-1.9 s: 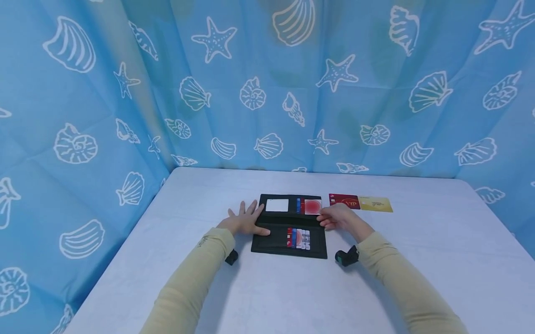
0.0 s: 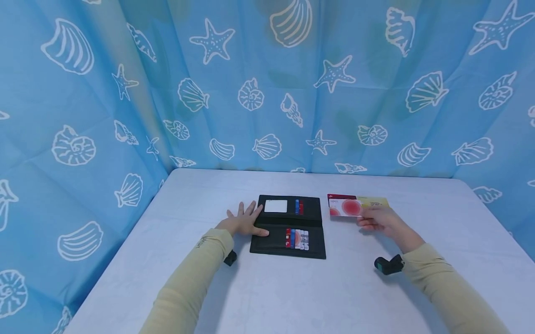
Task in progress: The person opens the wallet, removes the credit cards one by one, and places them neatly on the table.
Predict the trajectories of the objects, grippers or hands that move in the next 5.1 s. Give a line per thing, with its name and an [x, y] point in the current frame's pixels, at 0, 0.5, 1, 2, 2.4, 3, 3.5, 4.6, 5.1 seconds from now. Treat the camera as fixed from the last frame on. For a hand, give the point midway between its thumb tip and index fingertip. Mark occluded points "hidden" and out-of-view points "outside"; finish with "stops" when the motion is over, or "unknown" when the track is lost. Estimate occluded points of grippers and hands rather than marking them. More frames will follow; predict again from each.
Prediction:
white card with pink circle: [345, 208] [370, 206] [391, 204] [405, 206] stops
right hand: [359, 209] [384, 207] [408, 204] unknown

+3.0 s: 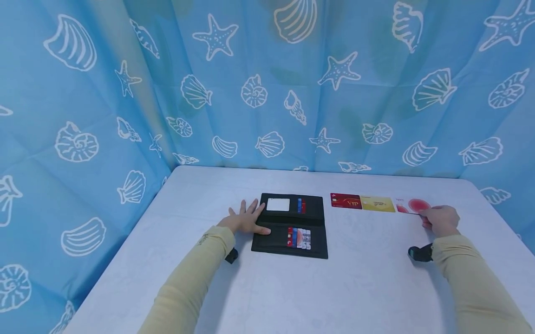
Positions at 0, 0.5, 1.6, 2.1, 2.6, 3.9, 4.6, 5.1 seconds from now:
right hand: [424, 210] [422, 212] [425, 204] [395, 192] [371, 187] [317, 198] [307, 205] [307, 205]

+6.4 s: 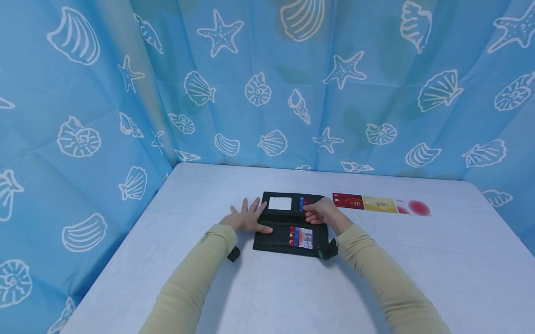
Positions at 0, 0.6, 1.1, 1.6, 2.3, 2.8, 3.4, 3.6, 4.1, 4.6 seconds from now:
red VIP card: [306, 204] [306, 204] [306, 205] [306, 205] [309, 205] [311, 205] [314, 205] [316, 205] [324, 205] [343, 205]
right hand: [308, 206] [311, 206] [309, 206] [308, 206] [315, 206] [318, 205] [325, 201] [330, 201] [341, 201] [358, 200]

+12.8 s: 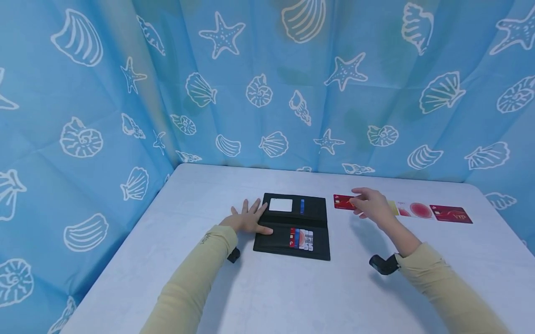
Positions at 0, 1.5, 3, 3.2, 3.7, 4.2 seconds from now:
right hand: [352, 194] [307, 200] [305, 201] [305, 201] [311, 201] [323, 202]

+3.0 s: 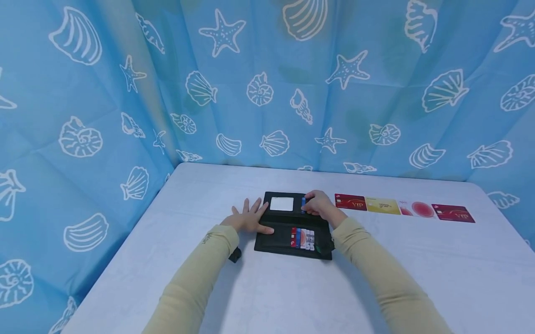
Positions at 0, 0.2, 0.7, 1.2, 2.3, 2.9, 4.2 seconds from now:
blue VIP card: [304, 204] [304, 204] [307, 206] [313, 206] [320, 209] [332, 213] [354, 220]
right hand: [306, 201] [306, 200] [312, 200] [324, 201] [336, 204] [348, 209] [370, 216]

